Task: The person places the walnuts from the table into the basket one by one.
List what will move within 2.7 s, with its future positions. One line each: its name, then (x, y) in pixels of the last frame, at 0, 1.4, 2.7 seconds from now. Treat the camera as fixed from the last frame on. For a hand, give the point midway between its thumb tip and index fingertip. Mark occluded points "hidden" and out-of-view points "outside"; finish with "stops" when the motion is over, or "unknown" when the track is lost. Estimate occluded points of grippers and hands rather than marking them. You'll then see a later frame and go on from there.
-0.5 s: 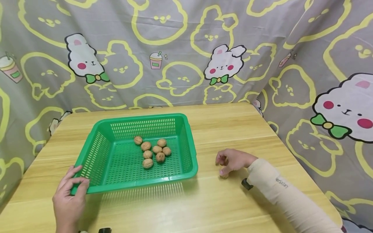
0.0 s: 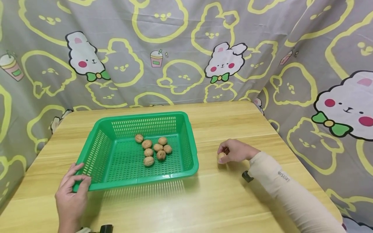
light brown walnut: (221, 157) (173, 123) (153, 137)
right hand: (220, 160) (170, 124) (151, 130)

